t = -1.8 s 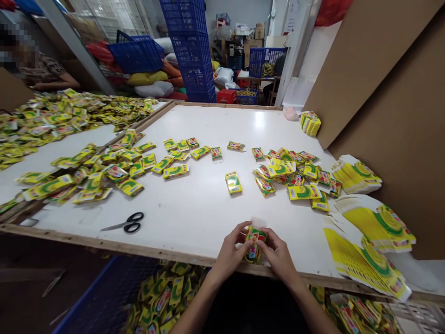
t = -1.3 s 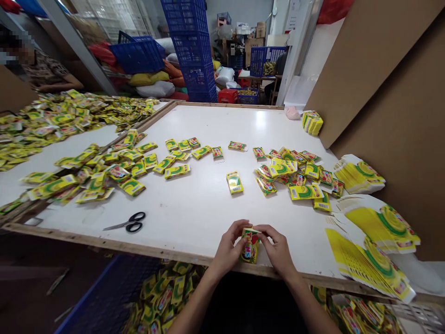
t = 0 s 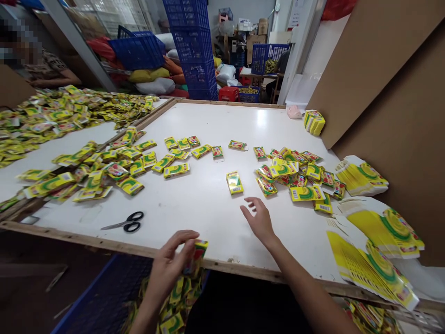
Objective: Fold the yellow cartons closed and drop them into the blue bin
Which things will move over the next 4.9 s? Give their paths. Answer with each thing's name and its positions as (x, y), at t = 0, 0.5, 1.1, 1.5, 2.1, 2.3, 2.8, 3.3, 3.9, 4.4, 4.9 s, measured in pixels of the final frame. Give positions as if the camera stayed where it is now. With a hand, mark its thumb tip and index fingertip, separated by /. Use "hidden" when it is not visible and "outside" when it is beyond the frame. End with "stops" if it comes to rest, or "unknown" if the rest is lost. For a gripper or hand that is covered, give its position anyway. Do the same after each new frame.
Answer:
yellow carton: (235, 183) (227, 215) (245, 250) (244, 252) (244, 249) (242, 250) hidden hidden hidden hidden hidden
yellow carton: (267, 186) (267, 186) (267, 186) (267, 186) (267, 186) (267, 186) (260, 192) (246, 240) (248, 251) (247, 249) (208, 263)
left hand: (195, 242)/(199, 238) (222, 223)/(213, 212) (244, 239)/(244, 234) (243, 237)/(246, 234) (245, 232)/(246, 233) (245, 239)/(247, 236) (195, 245)/(196, 237) (243, 237)/(240, 223) (247, 239)/(250, 236) (249, 233)/(250, 233) (212, 245)/(216, 244)
right hand: (241, 207)/(243, 201) (235, 216)/(231, 217) (252, 235)/(249, 237) (251, 238)/(245, 236) (250, 232)/(249, 235) (250, 237)/(248, 237) (256, 199)/(261, 192) (254, 238)/(255, 226) (254, 238)/(249, 236) (253, 233)/(251, 234) (295, 208)/(293, 197)

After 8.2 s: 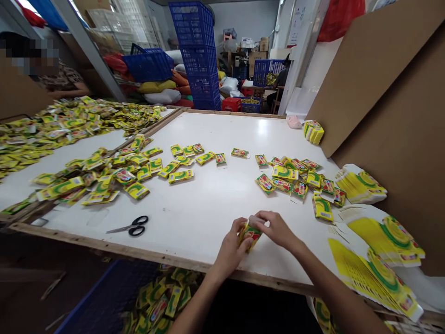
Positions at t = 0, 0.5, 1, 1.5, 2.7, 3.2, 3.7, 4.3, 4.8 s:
yellow carton: (251, 234) (249, 250) (247, 254) (247, 253) hidden hidden hidden hidden hidden
yellow carton: (265, 184) (265, 184) (265, 184) (265, 184) (249, 243) (249, 254) (248, 252) (210, 256) hidden
yellow carton: (281, 185) (281, 185) (281, 185) (281, 185) (281, 185) (281, 185) (281, 185) (281, 185) (253, 216)
left hand: (247, 238)/(245, 221) (249, 241)/(249, 236) (249, 239)/(249, 237) (250, 242)/(252, 240) (246, 242)/(244, 226) (248, 242)/(249, 236) (249, 235)/(249, 236) (203, 245)/(206, 240) (214, 241)/(215, 229)
right hand: (256, 219)/(256, 222) (255, 237)/(252, 240) (253, 241)/(250, 239) (255, 242)/(251, 243) (256, 239)/(255, 231) (254, 241)/(250, 237) (255, 235)/(253, 238) (278, 198)/(277, 193) (263, 217)/(252, 208)

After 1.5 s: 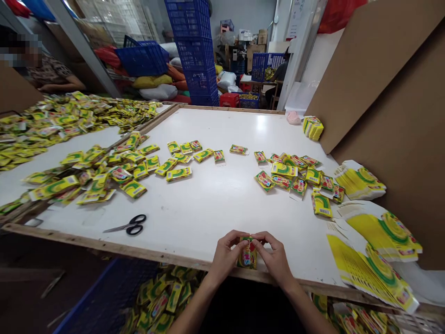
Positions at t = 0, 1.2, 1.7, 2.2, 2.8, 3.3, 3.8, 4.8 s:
yellow carton: (264, 180) (248, 243) (249, 255) (247, 252) (208, 258) hidden hidden hidden
yellow carton: (281, 181) (281, 181) (281, 181) (281, 181) (281, 181) (252, 215) (248, 231) (254, 255)
left hand: (249, 241)/(251, 239) (245, 241)/(243, 224) (247, 240)/(249, 235) (248, 234)/(248, 235) (202, 244)/(204, 240) (213, 240)/(214, 228) (245, 234)/(242, 219) (255, 238)/(255, 228)
right hand: (254, 241)/(251, 242) (255, 238)/(255, 230) (253, 240)/(249, 236) (254, 234)/(252, 237) (277, 196)/(276, 191) (262, 215)/(252, 206) (252, 231)/(253, 219) (262, 234)/(259, 230)

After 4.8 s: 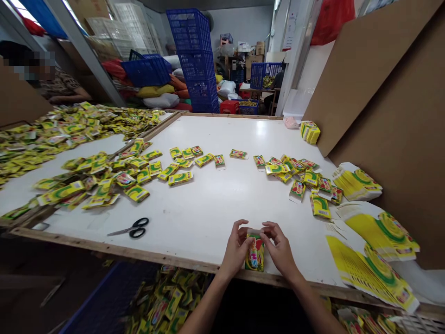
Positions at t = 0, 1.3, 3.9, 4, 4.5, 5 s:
yellow carton: hidden hidden hidden (241, 219) (245, 240) (257, 241)
yellow carton: (197, 151) (197, 151) (197, 151) (209, 132) (221, 146) (221, 146)
yellow carton: (186, 153) (186, 153) (186, 153) (205, 150) (213, 149) (213, 149)
yellow carton: hidden hidden (175, 165) (187, 169) hidden hidden
yellow carton: hidden hidden (184, 156) (198, 160) hidden hidden
yellow carton: hidden hidden (176, 151) (191, 153) hidden hidden
yellow carton: hidden hidden (155, 155) (172, 152) (230, 163) (241, 168)
left hand: (255, 238)/(255, 228) (256, 238)/(258, 238) (180, 153)/(176, 149) (192, 157)/(191, 152) (251, 174)/(250, 164) (249, 239)/(249, 220)

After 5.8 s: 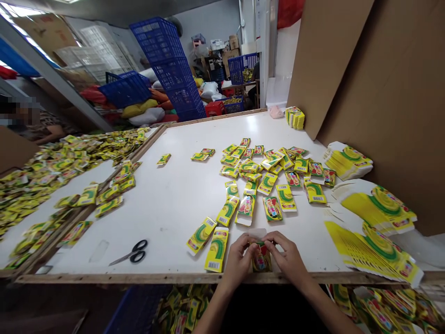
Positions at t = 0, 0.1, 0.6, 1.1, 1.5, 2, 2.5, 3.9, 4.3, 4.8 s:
yellow carton: (261, 254) (262, 254) (262, 255) (248, 260) hidden hidden hidden hidden hidden hidden
yellow carton: (217, 249) (217, 249) (217, 249) (217, 249) (225, 244) (251, 256) (250, 257) hidden hidden hidden
yellow carton: (202, 236) (202, 236) (202, 236) (202, 236) (202, 236) (202, 236) (202, 236) (233, 246) (246, 256) (245, 258)
left hand: (259, 246)/(259, 245) (257, 243)/(257, 235) (260, 240)/(260, 237) (238, 249)/(243, 245) (229, 254)/(219, 239) (245, 250)/(245, 241) (246, 245)/(247, 241) (231, 251)/(227, 239) (239, 254)/(238, 240) (240, 248)/(242, 242)
right hand: (266, 243)/(262, 243) (267, 239)/(263, 236) (263, 240)/(262, 238) (265, 243)/(261, 238) (240, 246)/(238, 243) (253, 244)/(250, 242) (253, 244)/(249, 242) (234, 254)/(229, 245) (249, 248)/(246, 242) (248, 246)/(243, 243)

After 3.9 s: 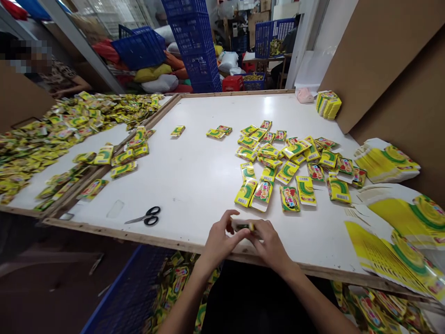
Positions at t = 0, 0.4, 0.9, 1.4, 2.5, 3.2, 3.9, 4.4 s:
yellow carton: (245, 226) (256, 237) (255, 239) (255, 238) hidden hidden hidden hidden
yellow carton: (262, 194) (262, 194) (262, 194) (262, 194) (262, 229) (259, 238) stops
left hand: (245, 231)/(241, 219) (252, 235)/(252, 221) (254, 230)/(256, 224) (257, 224)/(258, 223) (270, 249)/(268, 215) (260, 232)/(253, 220) (260, 227)/(263, 225) (261, 222)/(262, 223)
right hand: (248, 234)/(243, 225) (263, 231)/(259, 225) (262, 229)/(257, 225) (263, 224)/(260, 225) (269, 214)/(265, 222) (267, 230)/(269, 222) (266, 229)/(262, 227) (266, 223)/(265, 225)

